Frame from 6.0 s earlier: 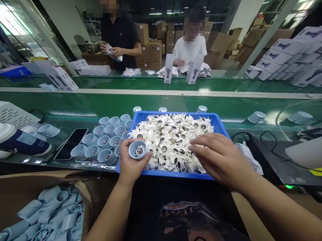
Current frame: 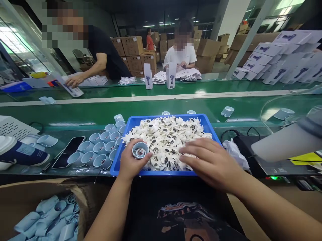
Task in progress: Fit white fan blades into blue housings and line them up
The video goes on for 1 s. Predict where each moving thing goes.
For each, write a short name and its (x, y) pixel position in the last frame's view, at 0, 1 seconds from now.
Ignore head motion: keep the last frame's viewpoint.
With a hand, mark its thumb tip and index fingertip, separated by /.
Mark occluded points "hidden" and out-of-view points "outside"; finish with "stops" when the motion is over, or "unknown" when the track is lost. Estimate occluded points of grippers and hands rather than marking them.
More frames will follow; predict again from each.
right hand: (178, 156)/(172, 149) (161, 154)/(162, 151)

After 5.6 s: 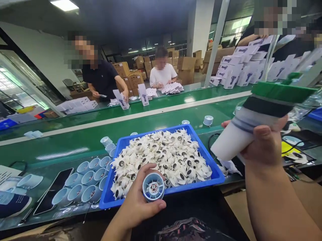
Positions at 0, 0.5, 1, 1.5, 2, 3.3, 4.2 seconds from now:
white dispenser bottle with green lid: (254, 124) (247, 126) (251, 132) (242, 140) (231, 150) hidden hidden
light blue fan housing: (153, 187) (192, 195) (196, 193) (143, 176) (120, 174) (91, 210) (106, 208)
left hand: (163, 204)/(155, 168) (208, 221)/(197, 177) (226, 224)/(209, 191) (156, 181)/(148, 162) (135, 171)/(126, 163) (136, 203)/(123, 184) (153, 198)/(150, 184)
right hand: (254, 126)/(254, 109) (298, 128)/(222, 104) (243, 136)/(209, 116) unknown

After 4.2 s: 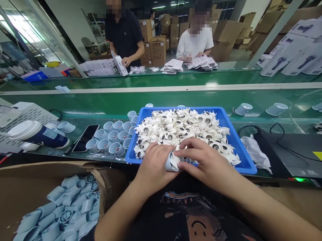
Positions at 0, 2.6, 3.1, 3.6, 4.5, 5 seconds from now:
light blue fan housing: (171, 162) hidden (144, 101) stops
light blue fan housing: hidden (116, 98) (243, 168) (247, 175) (168, 141) (160, 143)
left hand: (179, 165)/(178, 153) (120, 101)/(113, 92) (256, 179)/(237, 163) (255, 187)/(240, 169) (181, 146)/(174, 132) (169, 144)/(163, 135)
right hand: (181, 161)/(173, 159) outside unknown

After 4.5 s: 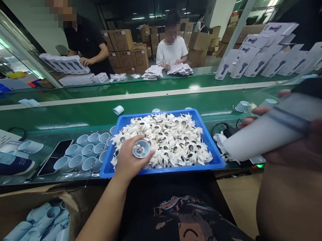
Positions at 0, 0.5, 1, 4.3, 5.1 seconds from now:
white dispenser bottle with green lid: (279, 124) (290, 115) hidden hidden (285, 102)
light blue fan housing: (141, 149) (137, 152) (138, 151) (108, 115) (108, 115)
light blue fan housing: hidden hidden hidden (112, 141) (199, 169)
left hand: (155, 152)/(148, 139) (145, 151)/(138, 143) (146, 153)/(139, 144) (112, 146)/(120, 126) (208, 176)/(206, 161)
right hand: outside/(278, 91) (182, 136)/(183, 135) (181, 154)/(174, 156) unknown

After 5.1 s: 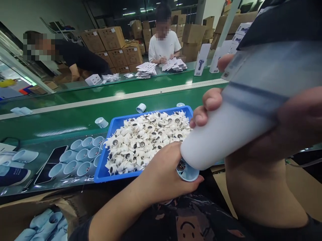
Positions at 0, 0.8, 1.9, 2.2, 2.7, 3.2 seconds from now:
light blue fan housing: (188, 170) (134, 145) (135, 149) (134, 152) (135, 157) (137, 160)
left hand: (197, 176)/(194, 161) (140, 147)/(130, 133) (140, 153)/(136, 138) (137, 157)/(135, 140) (139, 165)/(136, 148) (142, 167)/(136, 150)

